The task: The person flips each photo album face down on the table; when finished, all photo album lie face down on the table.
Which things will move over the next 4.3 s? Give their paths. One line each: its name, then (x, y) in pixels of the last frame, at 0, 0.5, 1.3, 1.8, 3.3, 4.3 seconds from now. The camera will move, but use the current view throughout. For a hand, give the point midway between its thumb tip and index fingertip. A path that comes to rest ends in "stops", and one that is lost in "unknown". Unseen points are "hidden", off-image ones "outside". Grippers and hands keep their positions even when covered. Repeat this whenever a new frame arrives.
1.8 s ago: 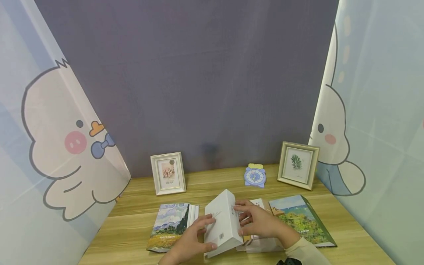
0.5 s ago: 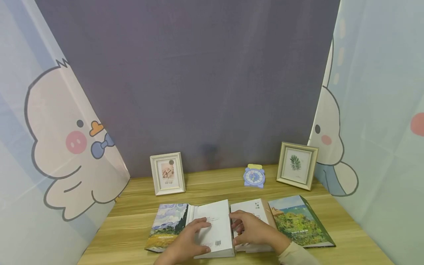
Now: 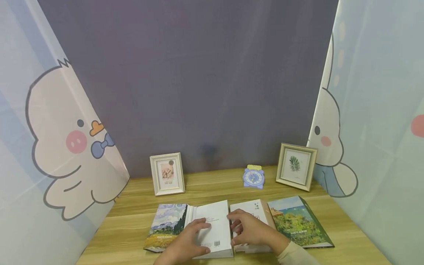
left hand: (210, 245) (201, 229) (170, 219) (156, 217) (148, 224) (146, 220)
right hand: (227, 236) (224, 225) (197, 219) (186, 223) (169, 240) (168, 243)

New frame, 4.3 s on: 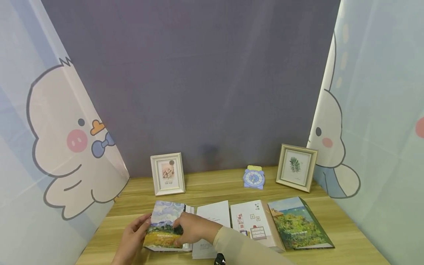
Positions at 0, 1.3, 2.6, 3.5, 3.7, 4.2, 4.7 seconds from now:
left hand: (147, 220) (145, 216) (152, 218) (162, 221) (164, 223) (165, 226) (163, 231)
right hand: (169, 243) (163, 234) (162, 225) (172, 215) (174, 216) (177, 218) (180, 220)

